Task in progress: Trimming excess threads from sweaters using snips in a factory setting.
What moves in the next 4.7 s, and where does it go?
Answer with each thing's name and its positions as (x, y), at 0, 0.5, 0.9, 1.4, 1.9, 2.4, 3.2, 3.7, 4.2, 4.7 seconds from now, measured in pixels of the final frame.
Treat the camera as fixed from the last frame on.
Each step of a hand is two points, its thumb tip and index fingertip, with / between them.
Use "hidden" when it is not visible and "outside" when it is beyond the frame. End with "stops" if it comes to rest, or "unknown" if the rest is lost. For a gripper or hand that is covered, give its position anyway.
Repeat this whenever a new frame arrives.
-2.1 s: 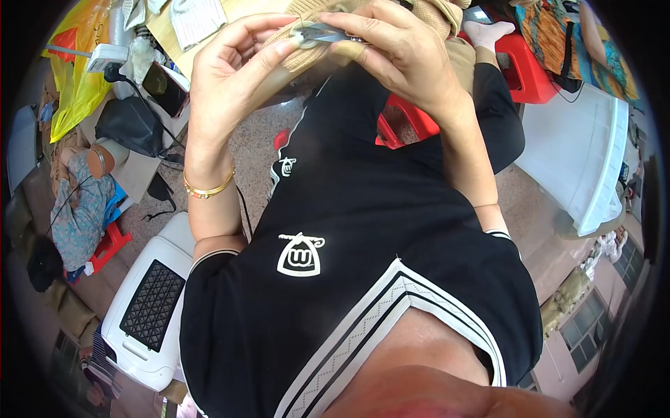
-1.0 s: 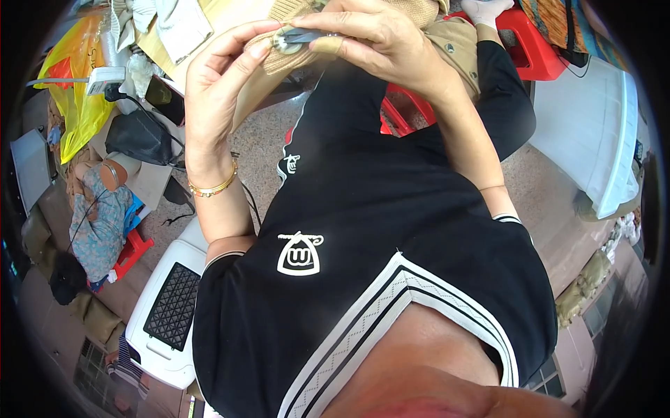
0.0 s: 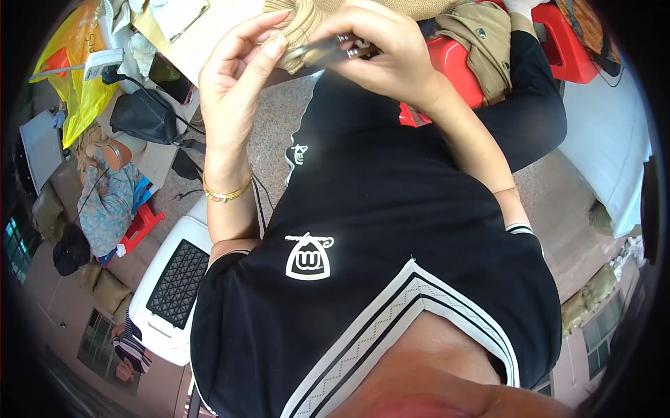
metal thread snips: (333, 49) (359, 61) (390, 33) (407, 5) (401, 2) (400, 18) (400, 11) (417, 13) (403, 5) (408, 10)
tan knit cardigan with buttons: (301, 26) (306, 14) outside outside (342, 7) (346, 11) (367, 15) (365, 15) (376, 12) outside
left hand: (277, 45)/(279, 14) (290, 43)/(295, 19) (202, 46)/(203, 29) outside outside (318, 6)/outside (342, 7)/outside (340, 0)/outside (368, 7)/outside (368, 9)/outside
right hand: (323, 58)/(311, 35) (318, 62)/(309, 42) (362, 39)/(365, 25) (406, 9)/outside (374, 6)/outside (387, 34)/outside (388, 28)/outside (385, 20)/outside (386, 7)/outside (399, 14)/outside

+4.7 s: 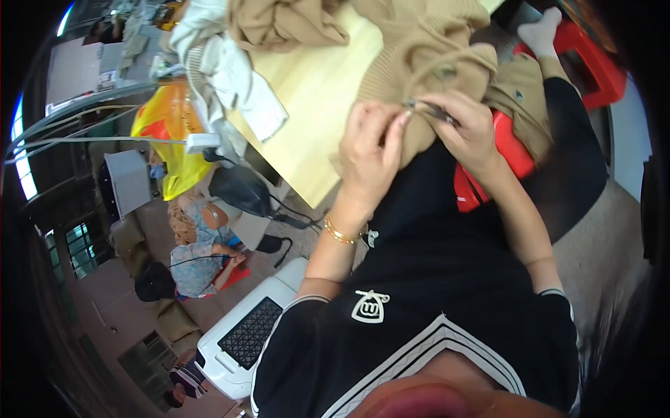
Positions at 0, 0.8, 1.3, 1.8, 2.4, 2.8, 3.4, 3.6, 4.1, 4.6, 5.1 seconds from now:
metal thread snips: (435, 111) (430, 117) (413, 108) (421, 114) (442, 104) (443, 97) (416, 92) (405, 90) (401, 93) (403, 82) (406, 81)
tan knit cardigan with buttons: (419, 73) (412, 113) (409, 101) (421, 64) (379, 100) (392, 86) (393, 99) (388, 98) (393, 68) (402, 45) (404, 54)
left hand: (404, 120)/(397, 112) (394, 104)/(391, 101) (386, 107)/(386, 101) (407, 125)/(406, 120) (312, 97)/(304, 89) (407, 94)/(380, 88) (391, 102)/(388, 99) (392, 99)/(389, 97) (395, 104)/(392, 105) (239, 40)/(208, 39) (259, 32)/(249, 19)
right hand: (430, 115)/(420, 97) (430, 127)/(428, 101) (425, 126)/(419, 96) (432, 128)/(429, 109) (438, 118)/(435, 90) (439, 107)/(431, 81) (429, 105)/(417, 81) (421, 103)/(406, 80) (416, 110)/(401, 82) (417, 98)/(405, 68) (421, 91)/(406, 66)

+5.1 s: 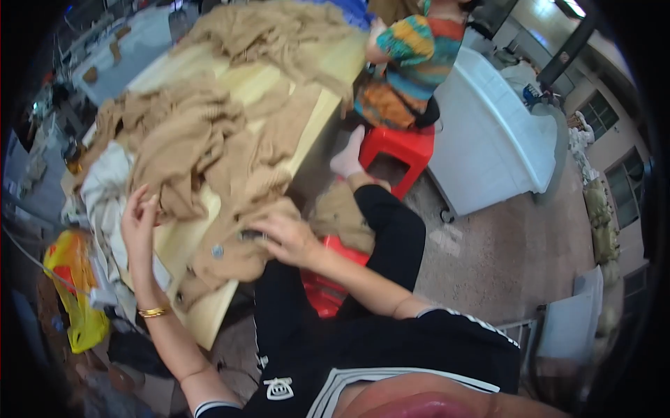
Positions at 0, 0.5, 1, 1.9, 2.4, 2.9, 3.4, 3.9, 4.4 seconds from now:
metal thread snips: (253, 234) (268, 237) (277, 224) (280, 212) (278, 211) (274, 221) (264, 224) (259, 218) (255, 220)
tan knit cardigan with buttons: (249, 214) (243, 241) (255, 240) (259, 234) (259, 229) (259, 238) stops
left hand: (152, 199)/(144, 185) (249, 252)/(242, 240) (257, 230)/(251, 225) (254, 229)/(251, 226) (255, 224)/(249, 222) (250, 221)/(245, 221) (244, 222)/(241, 219) (240, 222)/(238, 219) (247, 227)/(243, 226)
right hand: (266, 238)/(252, 223) (272, 236)/(252, 227) (273, 226)/(256, 211) (269, 218)/(259, 207) (265, 217)/(258, 208) (275, 230)/(269, 212) (270, 226)/(260, 210) (263, 221)/(258, 206) (260, 225)/(257, 212)

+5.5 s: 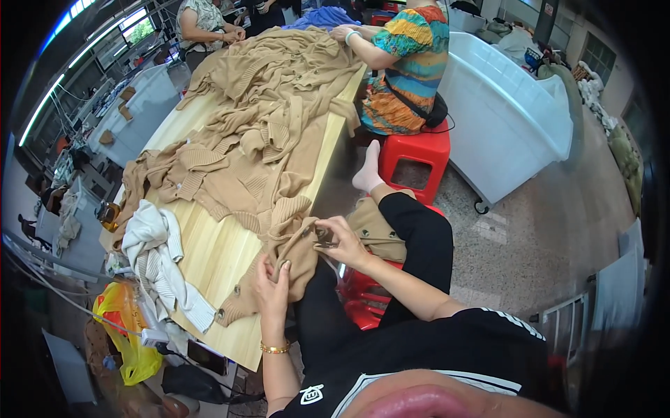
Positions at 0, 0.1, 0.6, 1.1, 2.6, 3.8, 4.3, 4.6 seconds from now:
metal thread snips: (326, 240) (322, 241) (319, 262) (290, 295) (299, 287) (299, 267) (297, 275) (294, 273)
tan knit cardigan with buttons: (288, 240) (285, 244) (248, 298) (239, 306) (277, 289) (288, 284) stops
left hand: (283, 265)/(267, 256) (277, 271)/(265, 263) (196, 313)/(188, 300) (191, 316)/(186, 303) (283, 287)/(277, 281) (287, 278)/(283, 279) (283, 276)/(278, 277) (279, 277)/(274, 278)
right hand: (314, 247)/(316, 223) (311, 248)/(315, 222) (305, 266)/(300, 247) (279, 290)/(264, 274) (296, 287)/(286, 274) (299, 274)/(289, 270) stops

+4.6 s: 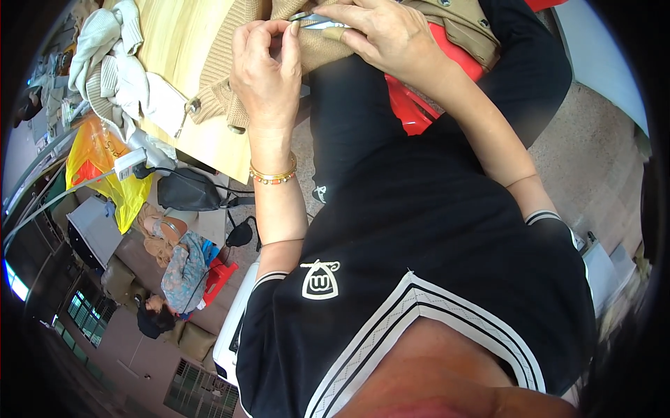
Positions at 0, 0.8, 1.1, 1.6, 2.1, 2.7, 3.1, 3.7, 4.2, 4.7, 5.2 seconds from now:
metal thread snips: (325, 22) (312, 21) (309, 18) (306, 16) (319, 16) (373, 4) (403, 1) (383, 7) (396, 4) (405, 5) (387, 4)
tan knit cardigan with buttons: (304, 40) (294, 42) (292, 41) (291, 38) (294, 39) (321, 8) (304, 2) (291, 6) (299, 7) (292, 12) (282, 20)
left hand: (295, 28)/(285, 30) (278, 29)/(272, 31) (276, 27)/(273, 29) (283, 32)/(275, 34) (279, 37)/(274, 38) (328, 31)/(324, 14) (356, 14)/outside (347, 9)/outside (340, 21)/(333, 16) (341, 26)/(335, 23) (351, 31)/(346, 26)
right hand: (333, 31)/(324, 10) (322, 30)/(318, 9) (321, 25)/(318, 5) (319, 27)/(315, 10) (329, 23)/(322, 8) (417, 7)/outside (379, 4)/outside (369, 11)/outside (377, 9)/outside (378, 7)/outside (368, 12)/(365, 15)

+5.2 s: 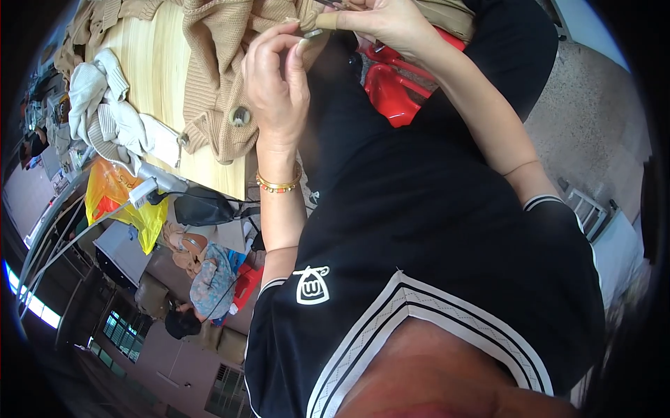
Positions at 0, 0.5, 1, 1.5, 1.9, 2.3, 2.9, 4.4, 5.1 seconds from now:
metal thread snips: (335, 4) (363, 28) hidden hidden hidden outside (339, 19) (327, 0) outside
tan knit cardigan with buttons: (236, 50) (239, 52) (233, 51) (227, 52) (233, 49) (226, 46) (229, 47) (235, 34) (235, 32)
left hand: (302, 43)/(296, 40) (300, 36)/(291, 34) (296, 17)/(292, 15) (288, 12)/(287, 6) (297, 15)/(288, 5) (299, 12)/(289, 8) (295, 11)/outside (291, 24)/(281, 14) (288, 15)/(282, 11)
right hand: (317, 18)/(317, 21) (331, 11)/(342, 22) (300, 1)/(302, 10) outside/(300, 7) outside/(296, 5) outside/(300, 7) (314, 29)/(316, 0) (307, 6)/outside (309, 6)/outside

